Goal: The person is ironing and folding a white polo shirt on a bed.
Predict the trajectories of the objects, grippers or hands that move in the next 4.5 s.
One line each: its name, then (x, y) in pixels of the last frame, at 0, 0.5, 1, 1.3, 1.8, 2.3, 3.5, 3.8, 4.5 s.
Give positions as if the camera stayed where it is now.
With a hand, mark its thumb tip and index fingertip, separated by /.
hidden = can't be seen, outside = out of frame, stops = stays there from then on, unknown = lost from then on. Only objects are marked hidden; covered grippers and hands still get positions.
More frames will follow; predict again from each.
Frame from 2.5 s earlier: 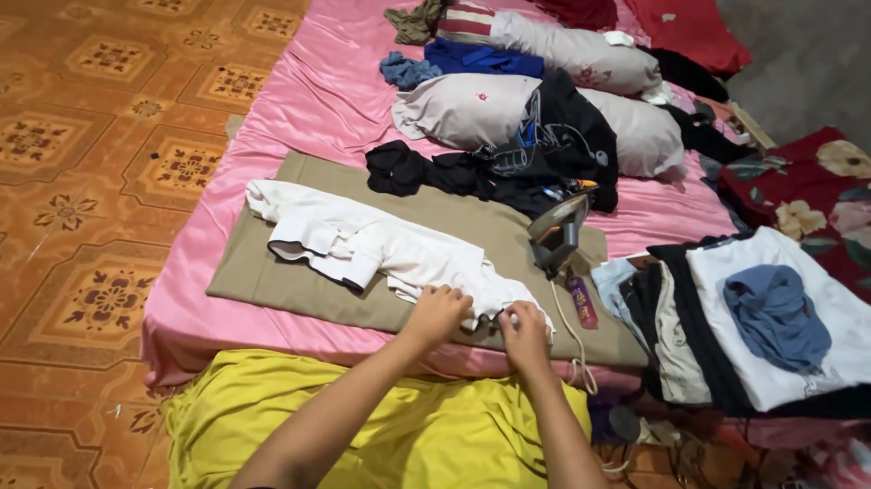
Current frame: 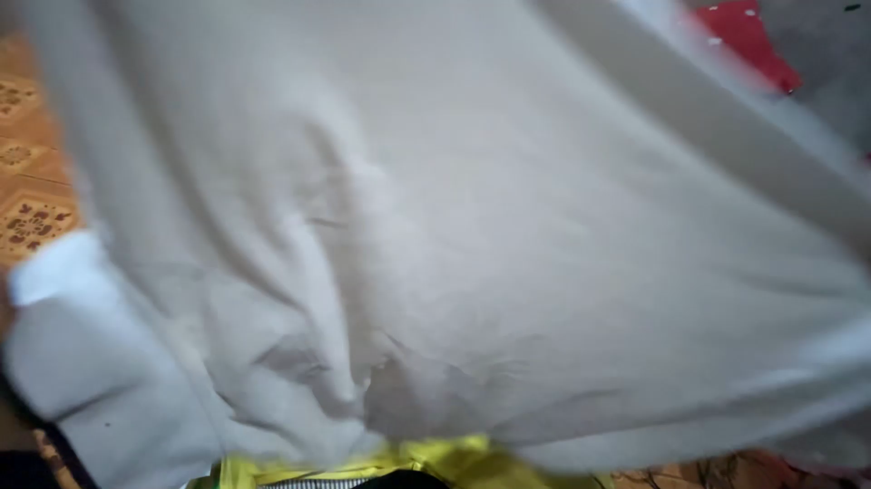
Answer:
white polo shirt: hidden (449, 226) (638, 121) (412, 274) (405, 363) (415, 352) (376, 365) (381, 369) (376, 377)

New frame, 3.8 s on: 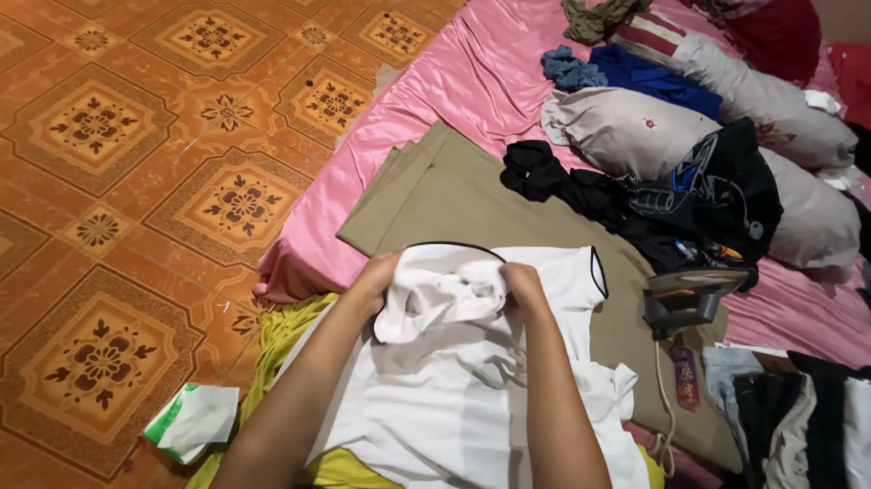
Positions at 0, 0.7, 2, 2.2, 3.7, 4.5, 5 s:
white polo shirt: (456, 367) (449, 373) (452, 366) (453, 363) (481, 384) (482, 364) (474, 364)
left hand: (409, 249)/(424, 258) (423, 254)/(437, 268) (400, 285)/(405, 272) (392, 284)/(397, 266) (412, 277)/(401, 255) (433, 275)/(413, 276) (428, 272)/(413, 277)
right hand: (500, 261)/(497, 261) (489, 249)/(473, 266) (496, 248)/(492, 265) (492, 248)/(484, 266) (583, 311)/(602, 298) (552, 270)/(551, 267) (546, 272)/(553, 277)

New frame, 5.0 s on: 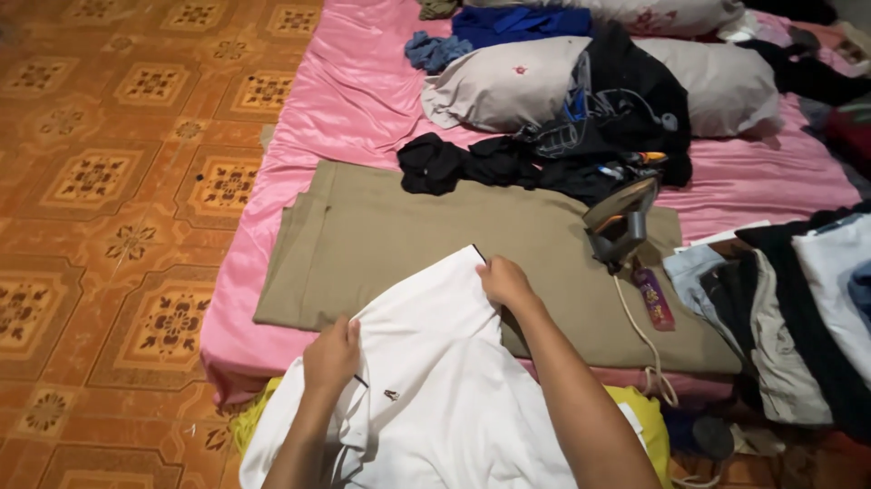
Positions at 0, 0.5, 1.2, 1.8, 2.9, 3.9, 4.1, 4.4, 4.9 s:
white polo shirt: (438, 391) (447, 400) (447, 400) (455, 399) (465, 394) (449, 397) stops
purple spray bottle: (653, 297) (653, 297) (619, 329) (523, 353) hidden hidden hidden hidden hidden
left hand: (355, 323)/(346, 332) (415, 312)/(400, 297) (417, 300)/(401, 287) (394, 316)/(376, 321) (403, 294)/(387, 299) (393, 308)/(373, 312) (385, 308)/(372, 313) (386, 301)/(376, 308) (385, 299)/(376, 309)
right hand: (479, 266)/(490, 267) (563, 272)/(574, 274) (639, 302)/(607, 301) (511, 321)/(507, 319) (520, 300)/(531, 320) (485, 302)/(496, 322) (473, 318)/(486, 337) (517, 314)/(525, 336) (649, 236)/(692, 237)

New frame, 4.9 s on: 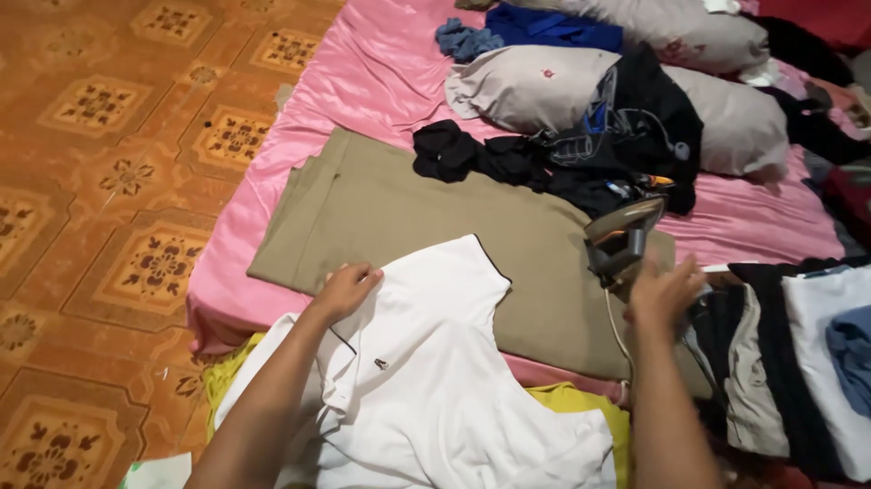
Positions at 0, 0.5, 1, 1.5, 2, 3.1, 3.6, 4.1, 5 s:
dark clothes iron: (622, 240) (619, 211) (437, 292) (436, 299) (432, 295) (489, 275) (508, 266) (529, 256) (444, 289)
left hand: (380, 275)/(369, 284) (375, 275)/(370, 283) (367, 279)/(362, 273) (368, 279)/(364, 273) (368, 277)/(366, 271) stops
right hand: (648, 252)/(689, 259) (624, 202)/(641, 205) (415, 283)/(433, 268) (413, 293)/(431, 277) (409, 287)/(428, 270) (469, 252)/(492, 244) (492, 241)/(516, 237) (512, 231)/(536, 230) (422, 286)/(443, 272)

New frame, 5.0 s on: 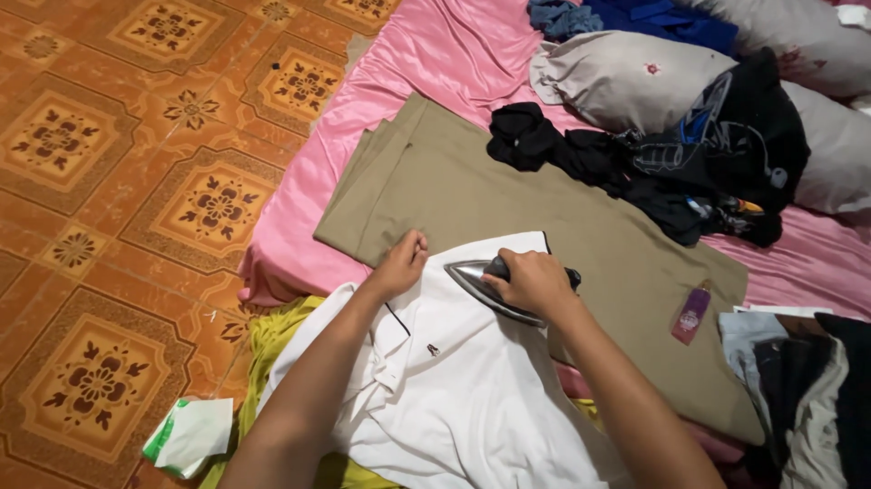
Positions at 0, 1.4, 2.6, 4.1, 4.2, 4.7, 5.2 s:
dark clothes iron: (504, 288) (547, 281) (575, 261) (724, 293) (726, 294) (704, 291) (702, 275)
left hand: (424, 252)/(421, 246) (444, 265)/(434, 261) (441, 259)/(431, 261) (563, 341)/(573, 298) (569, 348)/(576, 300) (560, 372)/(571, 328) (537, 338)/(541, 294)
right hand: (484, 282)/(507, 271) (525, 253)/(549, 249) (561, 234)/(585, 237) (704, 291)/(726, 303) (705, 292)/(727, 305) (698, 296)/(697, 301) (694, 285)/(708, 290)

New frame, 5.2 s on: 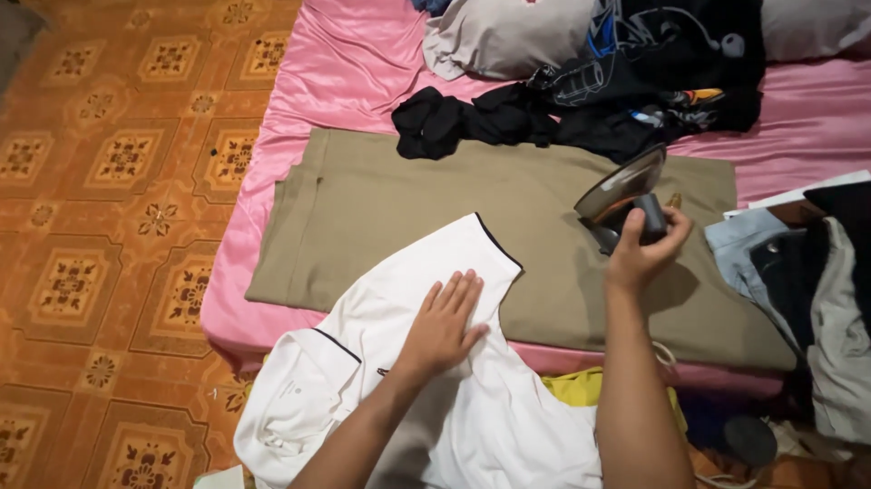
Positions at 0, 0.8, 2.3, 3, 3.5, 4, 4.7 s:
white polo shirt: (429, 387) (429, 387) (404, 416) (422, 376) (378, 400) (377, 427) (334, 233)
left hand: (485, 325)/(476, 279) (471, 350)/(485, 326) (321, 247)/(312, 261) (345, 251)/(316, 261) (228, 256)/(246, 257) (214, 367)/(242, 356) (229, 98)/(217, 104)
right hand: (638, 211)/(662, 209) (656, 235)/(693, 232) (595, 381)/(596, 371) (559, 331)/(584, 342) (730, 367)/(757, 307) (638, 381)/(629, 343) (516, 125)/(533, 95)

